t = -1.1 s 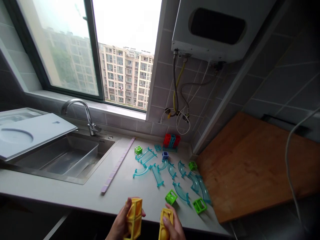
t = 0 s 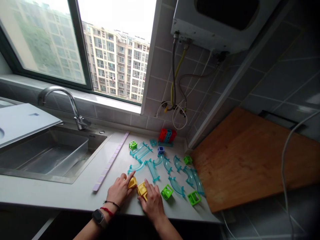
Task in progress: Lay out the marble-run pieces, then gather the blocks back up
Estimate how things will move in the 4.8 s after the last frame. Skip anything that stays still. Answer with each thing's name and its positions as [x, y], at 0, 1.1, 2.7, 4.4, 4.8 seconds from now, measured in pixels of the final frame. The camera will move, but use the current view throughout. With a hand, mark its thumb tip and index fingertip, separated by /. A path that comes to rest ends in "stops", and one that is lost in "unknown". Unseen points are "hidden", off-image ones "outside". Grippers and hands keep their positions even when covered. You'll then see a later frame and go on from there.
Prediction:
yellow cube block: [142, 189] [143, 192] [170, 154] stops
yellow cube block: [146, 197] [153, 201] hidden [178, 152] [178, 152]
left hand: [133, 184]/[134, 172] [136, 189]/[140, 186] [138, 192]/[139, 183] unknown
right hand: [141, 198]/[144, 181] [146, 209]/[146, 192] unknown

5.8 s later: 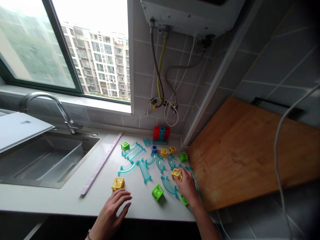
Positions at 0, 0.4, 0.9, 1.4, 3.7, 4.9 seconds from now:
orange cube block: hidden hidden hidden hidden [174, 174] [156, 201]
orange cube block: hidden hidden hidden hidden [151, 170] [127, 198]
orange cube block: hidden hidden hidden hidden [164, 173] [139, 197]
blue cube block: hidden hidden hidden hidden [173, 190] [153, 219]
blue cube block: hidden hidden hidden hidden [149, 187] [124, 215]
blue cube block: hidden hidden hidden hidden [160, 188] [137, 215]
red cube block: hidden hidden hidden hidden [170, 203] outside
red cube block: hidden hidden hidden hidden [158, 200] [137, 238]
red cube block: hidden hidden hidden hidden [145, 197] [121, 239]

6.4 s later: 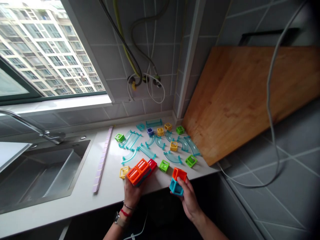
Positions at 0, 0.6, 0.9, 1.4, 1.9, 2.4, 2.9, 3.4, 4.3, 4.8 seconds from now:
orange cube block: [179, 175] [166, 190] [172, 197] [207, 173] [201, 164] stops
orange cube block: [134, 176] [134, 175] [134, 175] [134, 175] [134, 175] [134, 175] [135, 176] [129, 170] outside [110, 157]
orange cube block: [142, 167] [142, 166] [142, 166] [142, 166] [142, 166] [142, 166] [143, 167] [138, 165] [184, 214] [180, 200]
blue cube block: [176, 187] [165, 206] [160, 205] [133, 152] [142, 137] [144, 140] stops
blue cube block: [138, 183] [139, 182] [139, 182] [139, 182] [139, 182] [139, 182] [137, 182] [134, 182] outside [107, 171]
blue cube block: [147, 174] [147, 174] [147, 174] [147, 174] [147, 174] [147, 174] [144, 175] [142, 175] [188, 229] [183, 214]
left hand: [145, 178]/[133, 170] [162, 220]/[159, 194] [160, 217]/[164, 200] [136, 161]/[133, 147] [146, 135]/[144, 131] [134, 155]/[132, 148] [145, 179]/[135, 167] [133, 171]/[133, 166] outside/[108, 234] [114, 158]/[109, 154]
right hand: [179, 177]/[178, 173] [166, 196]/[163, 187] [171, 210]/[168, 195] [204, 174]/[209, 163] [203, 173]/[208, 163] [194, 184]/[190, 181] [147, 174]/[149, 159] [142, 174]/[142, 162] [190, 212]/[183, 206] [189, 197]/[181, 191]

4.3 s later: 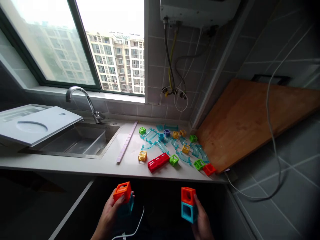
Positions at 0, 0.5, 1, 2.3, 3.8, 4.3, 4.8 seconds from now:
orange cube block: [122, 193] [135, 140] [141, 139] stops
orange cube block: [188, 195] [187, 185] [195, 188] hidden [168, 189] [147, 187] [139, 196]
blue cube block: [126, 207] [131, 148] [133, 144] hidden [149, 127] stops
blue cube block: [189, 212] [186, 199] [194, 203] hidden [179, 194] [175, 160] [167, 143]
left hand: [124, 192]/[127, 188] [139, 141]/[135, 137] [141, 140]/[138, 136] [162, 123]/[160, 121] unknown
right hand: [194, 194]/[187, 193] [195, 183]/[187, 181] [203, 188]/[195, 188] unknown

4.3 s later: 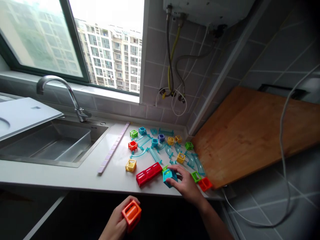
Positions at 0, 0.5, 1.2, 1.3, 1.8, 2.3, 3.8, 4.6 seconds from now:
orange cube block: [131, 215] [121, 227] [118, 164] [120, 156] [125, 138] [125, 141] stops
blue cube block: [170, 177] [162, 151] [163, 155] stops
red cube block: [157, 169] [157, 169] [157, 169] [157, 169] [157, 169] [157, 169] [153, 176] [155, 181]
red cube block: [149, 173] [149, 173] [149, 173] [149, 173] [149, 173] [149, 173] [147, 187] [159, 160]
red cube block: [141, 179] [141, 179] [141, 179] [141, 179] [141, 179] [141, 179] [140, 192] [153, 172]
left hand: [140, 209]/[139, 210] [127, 221]/[128, 209] [116, 162]/[119, 155] [119, 155]/[120, 149] [127, 138]/[125, 135] [127, 141]/[127, 135] [143, 193]/[151, 181] [155, 161]/[155, 154]
right hand: [168, 179]/[167, 169] [158, 152]/[158, 148] [173, 190]/[169, 186] [175, 202]/[171, 198] [178, 207]/[174, 205] [178, 209]/[173, 206] [159, 182]/[159, 170] [161, 186]/[155, 178]

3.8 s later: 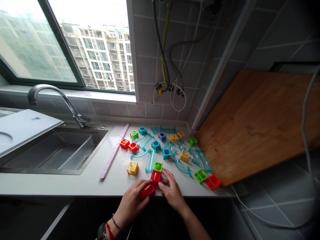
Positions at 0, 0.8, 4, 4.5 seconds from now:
red cube block: [156, 177] [159, 181] [180, 124] [180, 124]
red cube block: [150, 189] [159, 161] hidden hidden
red cube block: [142, 195] [155, 174] [136, 116] [138, 121]
left hand: [146, 196]/[153, 183] [154, 163]/[154, 155] [140, 117]/[138, 117] [141, 123]/[140, 122]
right hand: [161, 183]/[162, 170] [165, 186]/[158, 179] unknown

